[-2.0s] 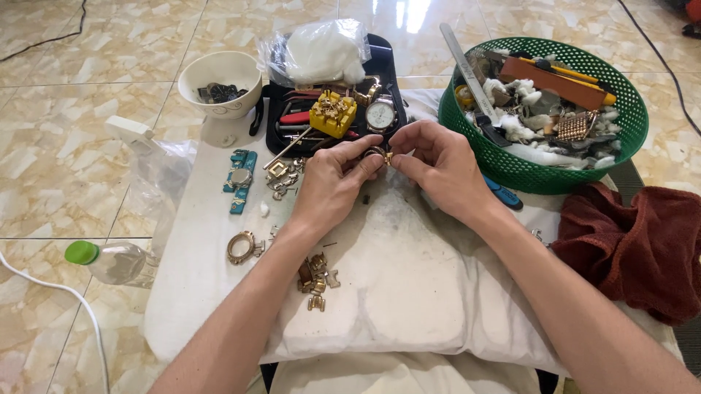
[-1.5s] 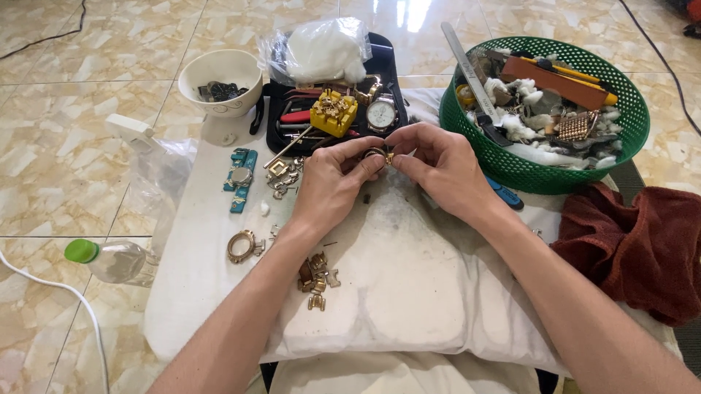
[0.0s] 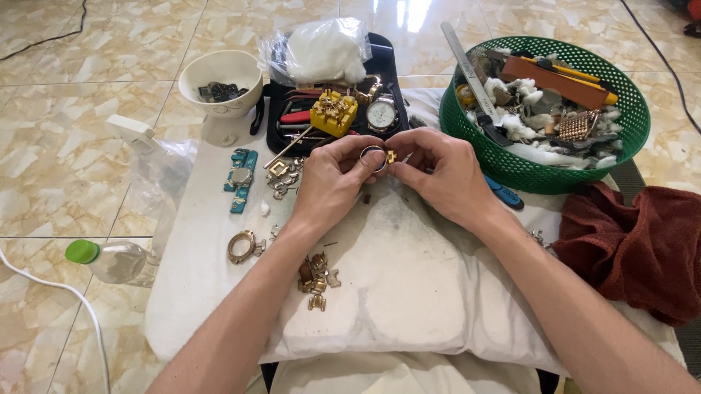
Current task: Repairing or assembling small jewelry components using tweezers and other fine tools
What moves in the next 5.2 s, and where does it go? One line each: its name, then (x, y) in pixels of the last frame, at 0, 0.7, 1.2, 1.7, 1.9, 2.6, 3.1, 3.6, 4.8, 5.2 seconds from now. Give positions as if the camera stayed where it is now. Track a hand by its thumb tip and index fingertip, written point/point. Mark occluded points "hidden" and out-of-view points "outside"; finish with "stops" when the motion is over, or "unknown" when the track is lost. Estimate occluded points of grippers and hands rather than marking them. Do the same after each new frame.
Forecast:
small gold watch case: (376, 159) (378, 162) (373, 166) (375, 167) (375, 164) (383, 176) (376, 177) (374, 177) (388, 164) (383, 168)
small metal jeweler's hammer: (289, 147) (289, 147) (289, 147) (289, 147) (289, 147) (289, 147) hidden hidden (408, 136) (407, 147)
thin metal tweezers: (410, 156) (432, 158) (427, 159) hidden hidden hidden hidden hidden hidden hidden
left hand: (379, 153)/(381, 143) (387, 171)/(387, 149) (379, 175)/(381, 158) (383, 180)/(385, 160) (386, 177)/(385, 158) (369, 168)/(366, 146) (346, 131)/(303, 94) (296, 140)/(297, 132) (382, 160)/(387, 153) (385, 166)/(389, 157)
right hand: (397, 170)/(388, 147) (420, 155)/(409, 136) (418, 166)/(421, 150) (422, 163)/(416, 156) (412, 169)/(404, 162) (384, 187)/(380, 171) (384, 188)/(383, 172) (384, 188)/(383, 173) (393, 177)/(391, 158) (397, 173)/(390, 152)

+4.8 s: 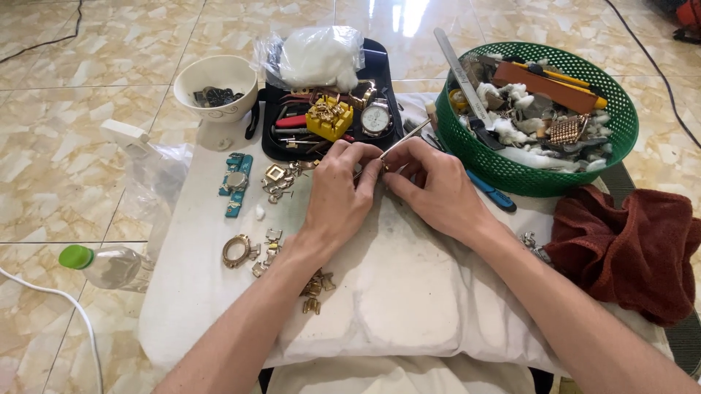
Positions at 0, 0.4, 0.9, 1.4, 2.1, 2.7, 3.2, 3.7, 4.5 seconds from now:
small gold watch case: (384, 167) (379, 171) (373, 176) (369, 168) (366, 166) stops
small metal jeweler's hammer: (403, 140) (403, 151) (404, 151) (414, 147) (418, 162) (422, 156) stops
left hand: (378, 164)/(383, 157) (381, 170)/(385, 160) (376, 189)/(381, 158) (373, 176)/(375, 154) (372, 173)/(375, 158) (367, 173)/(368, 157) stops
right hand: (389, 181)/(387, 162) (392, 176)/(386, 155) (400, 173)/(394, 162) (422, 163)/(412, 138) (435, 175)/(425, 164) (437, 166)/(424, 153) (436, 163)/(420, 151) stops

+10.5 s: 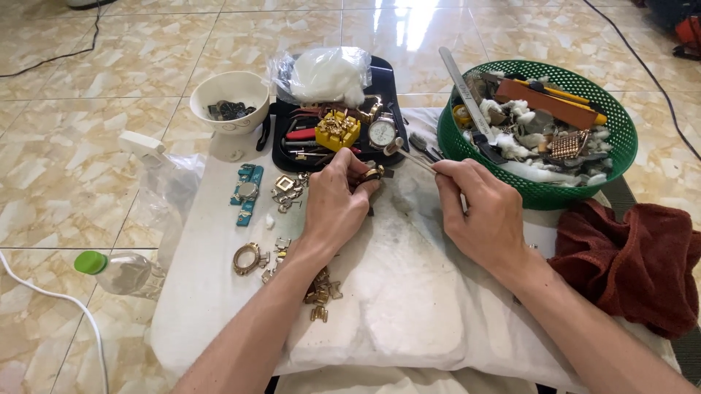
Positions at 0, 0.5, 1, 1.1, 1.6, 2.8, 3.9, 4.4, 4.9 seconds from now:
left hand: (376, 185)/(368, 176) (376, 186)/(368, 177) (376, 186)/(369, 177) (376, 186)/(369, 178) (376, 185)/(370, 176) (378, 178)/(384, 158) (382, 178)/(383, 163) (381, 183)/(378, 172) (379, 179)/(376, 171)

